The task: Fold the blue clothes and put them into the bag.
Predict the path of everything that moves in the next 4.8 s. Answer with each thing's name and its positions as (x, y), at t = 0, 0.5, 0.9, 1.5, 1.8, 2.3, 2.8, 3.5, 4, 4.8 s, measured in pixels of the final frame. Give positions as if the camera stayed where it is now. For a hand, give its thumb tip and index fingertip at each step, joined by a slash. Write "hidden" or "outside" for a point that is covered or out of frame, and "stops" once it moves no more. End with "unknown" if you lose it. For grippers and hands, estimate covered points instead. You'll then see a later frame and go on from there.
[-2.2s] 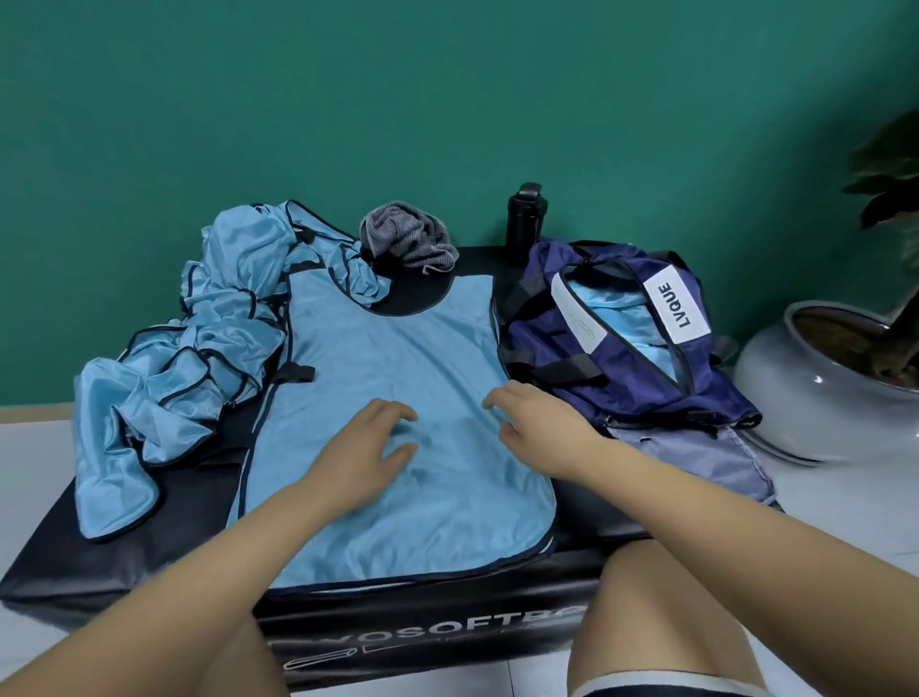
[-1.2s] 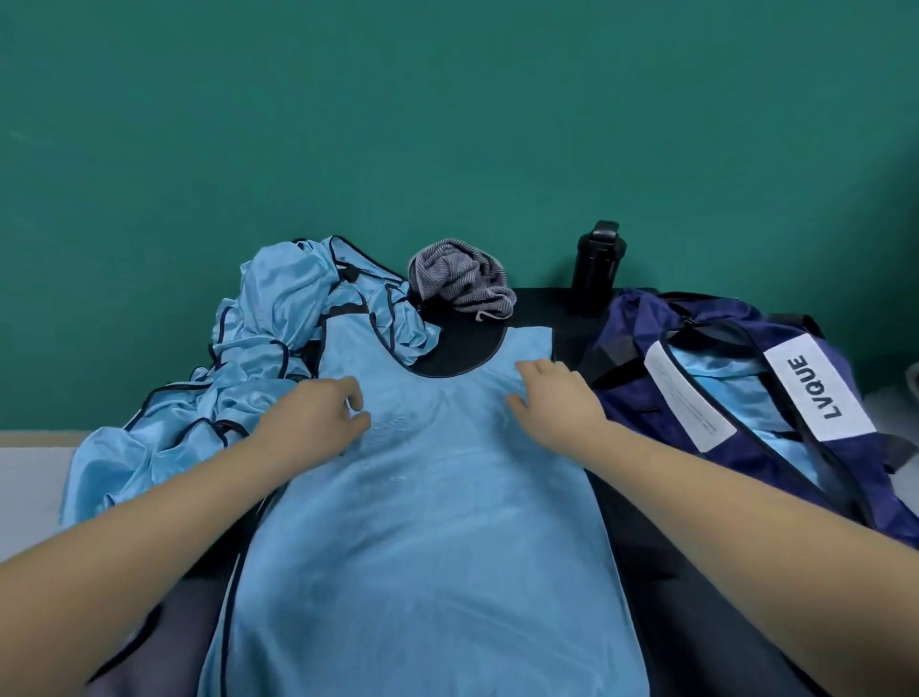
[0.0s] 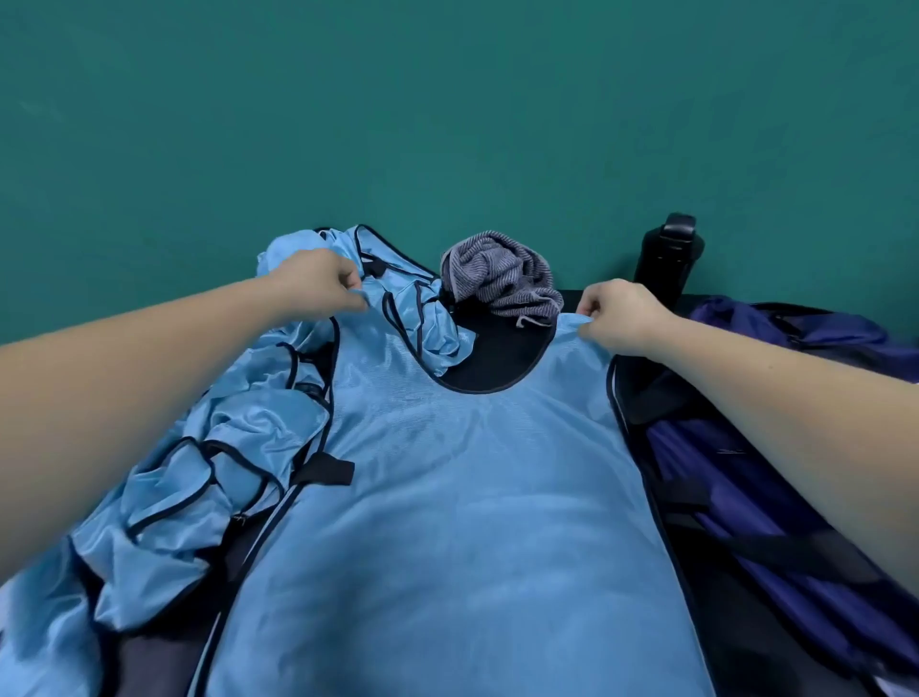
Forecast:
light blue sports bib: (467, 525) (465, 689) outside outside outside outside (450, 673) (453, 666) (488, 637) (521, 619)
left hand: (364, 303)/(348, 302) (285, 390)/(286, 383) (184, 681)/(167, 695) outside outside (239, 646)/(260, 621) (280, 576)/(281, 560) (300, 503)/(295, 492) (410, 391)/(411, 387) (516, 439)/(514, 397)
right hand: (588, 329)/(585, 327) (665, 425)/(661, 415) outside outside outside outside (666, 620)/(637, 580) (632, 541)/(632, 524) (716, 623)/(754, 620) outside

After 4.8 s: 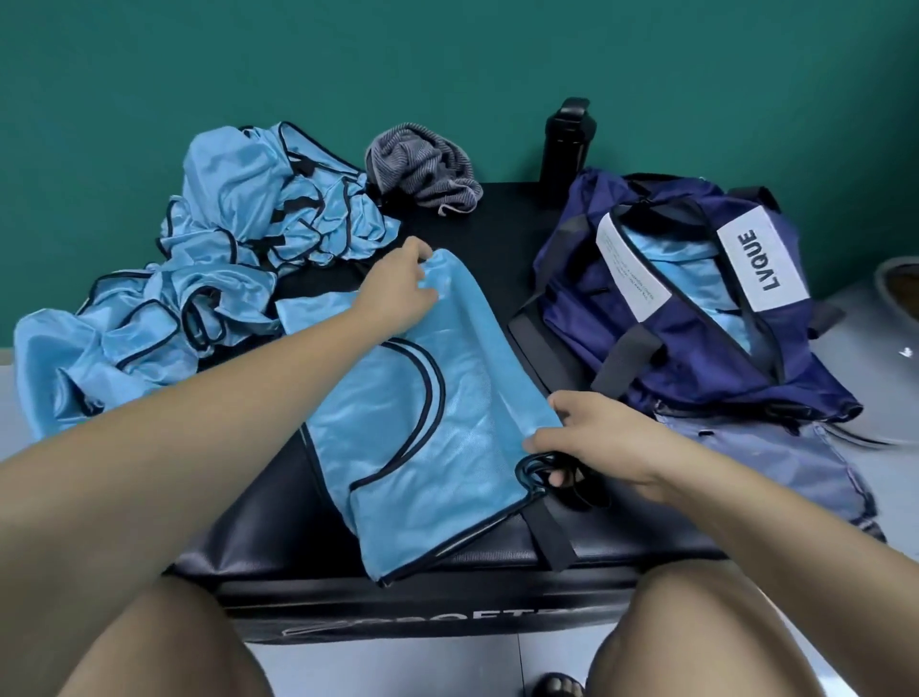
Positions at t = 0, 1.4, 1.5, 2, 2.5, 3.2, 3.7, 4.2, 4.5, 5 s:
light blue sports bib: (428, 410) (387, 447) (390, 447) (390, 424) (398, 477) (400, 422) (397, 424) (409, 424) stops
left hand: (427, 293)/(425, 261) (264, 581)/(274, 570) (266, 580)/(273, 570) (269, 541)/(277, 530) (273, 458)/(271, 455) (306, 362)/(302, 363) (393, 400)/(385, 404) (411, 397)/(419, 371) (394, 368)/(398, 326) (402, 373)/(400, 328)
right hand: (523, 443)/(531, 437) (478, 610)/(494, 536) (486, 646)/(495, 559) (571, 513)/(553, 502) (543, 447)/(524, 409) (490, 347)/(497, 321) (429, 383)/(431, 374) (437, 413)/(444, 407) (447, 411)/(451, 404) (460, 365)/(458, 324)

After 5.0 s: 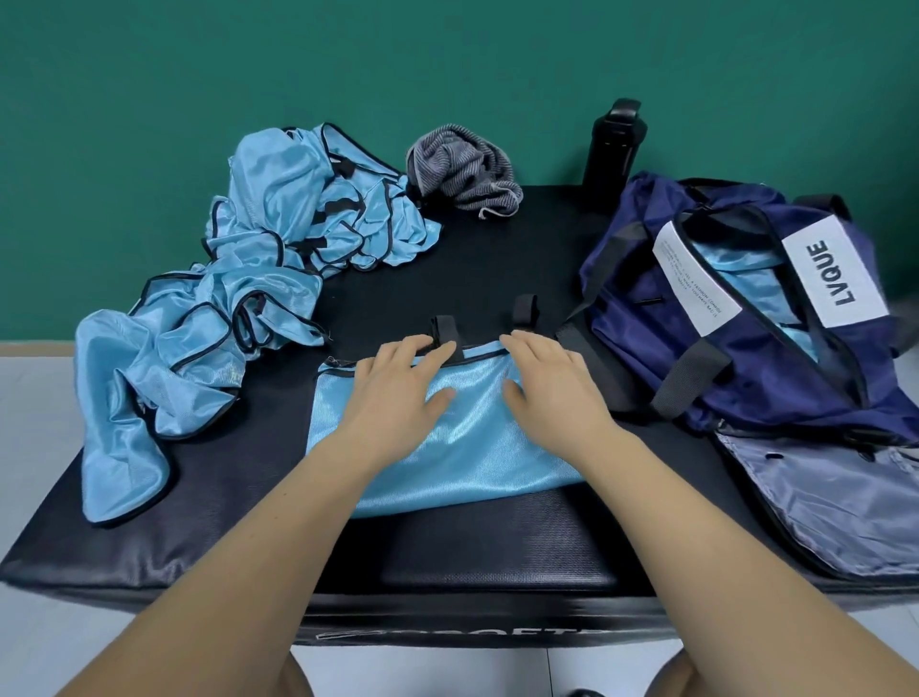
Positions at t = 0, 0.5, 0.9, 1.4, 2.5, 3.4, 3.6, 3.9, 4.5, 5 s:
light blue sports bib: (459, 431) (433, 428) (435, 420) (453, 445) (469, 431) (472, 436) (474, 431) (473, 422) (469, 435) (468, 472)
left hand: (450, 382)/(447, 336) (384, 371)/(384, 360) (374, 373)/(370, 375) (376, 451)/(354, 448) (454, 542)/(448, 512) (423, 542)/(420, 528) (416, 530)/(415, 521) (492, 570)/(476, 474) (406, 475)/(399, 465) (431, 475)/(399, 438)
right hand: (509, 376)/(507, 333) (462, 435)/(470, 417) (488, 466)/(471, 444) (560, 392)/(532, 396) (536, 470)/(553, 432) (464, 595)/(483, 513) (482, 550)/(490, 509) (514, 506)/(511, 499) (561, 450)/(584, 469) (540, 407)/(569, 441)

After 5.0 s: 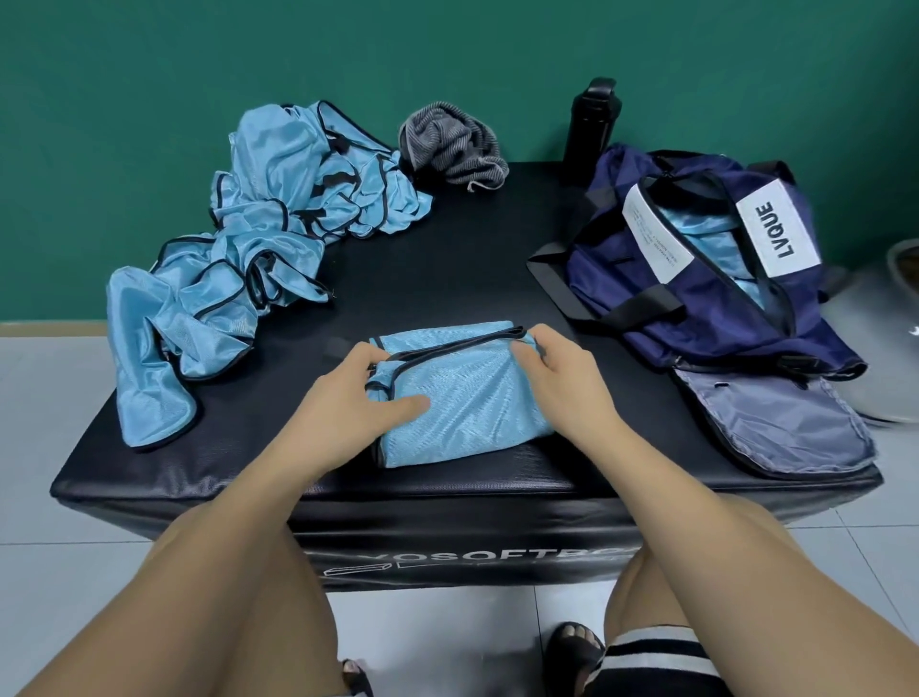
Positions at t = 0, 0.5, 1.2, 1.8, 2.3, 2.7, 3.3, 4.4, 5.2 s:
light blue sports bib: (459, 395) (455, 390) (465, 386) (461, 377) (447, 388) (450, 386) (451, 380) (476, 367) (462, 387)
left hand: (429, 395)/(400, 369) (404, 392)/(374, 361) (438, 399)/(427, 377) (433, 430)/(450, 417) (390, 378)/(399, 360) (450, 453)/(441, 426) (431, 451)/(431, 442) (465, 424)/(455, 357) (415, 357)/(389, 389)
right hand: (521, 342)/(545, 367) (531, 372)/(516, 362) (525, 352)/(529, 321) (499, 349)/(488, 333) (500, 418)/(515, 384) (483, 401)/(481, 379) (473, 484)/(466, 402) (515, 336)/(525, 367) (515, 345)/(541, 359)

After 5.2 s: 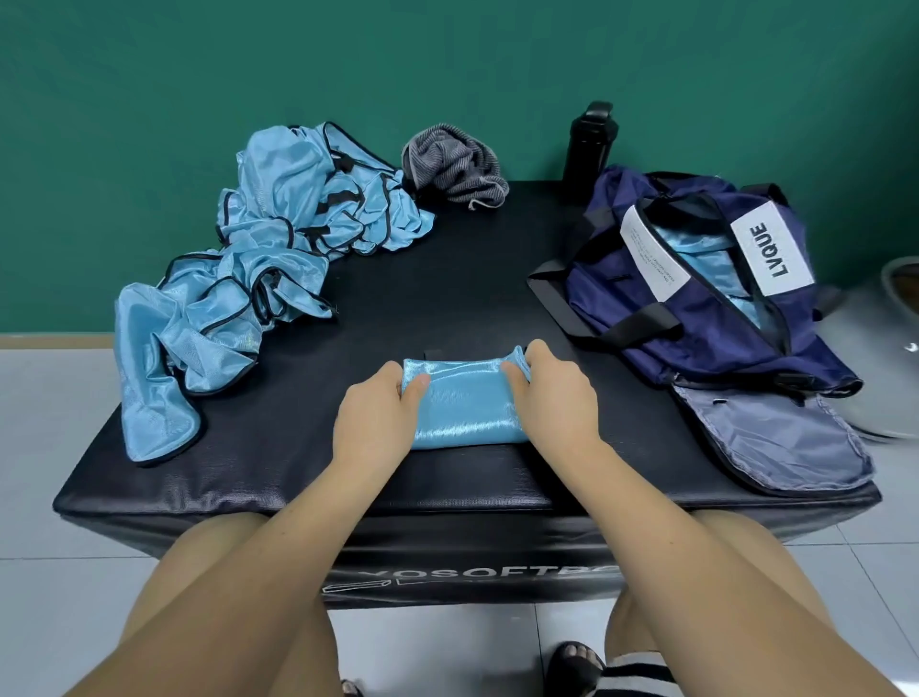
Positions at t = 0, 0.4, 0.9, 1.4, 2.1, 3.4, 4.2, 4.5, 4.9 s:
light blue sports bib: (464, 402) (465, 404) (474, 381) (653, 308) (696, 260) (699, 280) (671, 274) (716, 269) (711, 265)
purple duffel bag: (704, 286) (704, 286) (704, 286) (704, 286) (694, 313) (676, 323) (687, 312) (688, 305) (703, 294)
left hand: (417, 373)/(391, 404) (425, 375)/(398, 399) (458, 335)/(439, 344) (654, 218)/(640, 213) (668, 242)/(639, 263) (689, 279)/(712, 254) (731, 287)/(727, 256) (732, 257)/(725, 227) (573, 246)/(570, 221)
right hand: (516, 361)/(541, 375) (529, 370)/(540, 357) (531, 346)/(532, 325) (668, 252)/(647, 227) (682, 232)/(664, 200) (767, 313)/(765, 260) (817, 242)/(824, 222) (800, 241)/(813, 220) (647, 253)/(648, 243)

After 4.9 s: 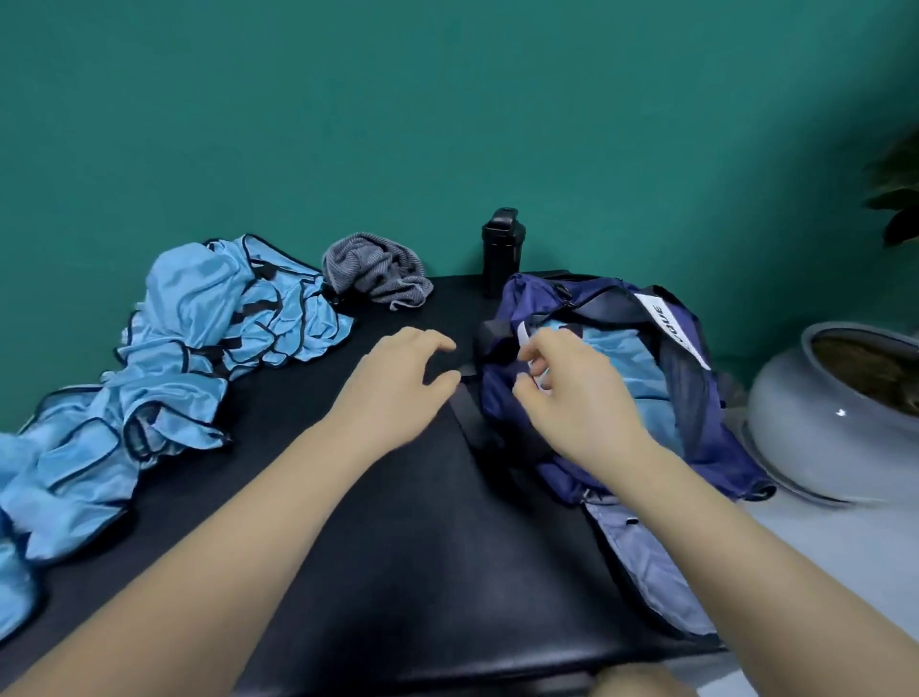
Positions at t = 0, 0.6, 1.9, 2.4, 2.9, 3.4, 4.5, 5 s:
light blue sports bib: (161, 402) (171, 385) (225, 417) (318, 436) (324, 437) (361, 507) (236, 576) (237, 555)
left hand: (455, 372)/(455, 344) (212, 432)/(201, 396) (314, 441)/(314, 434) (307, 471)/(296, 416) (227, 452)/(227, 449) (275, 542)/(265, 527) unknown
right hand: (527, 378)/(527, 367) (378, 476)/(372, 469) (323, 493)/(351, 425) (441, 431)/(427, 421) (444, 457)/(459, 456) (342, 423)/(355, 412) unknown

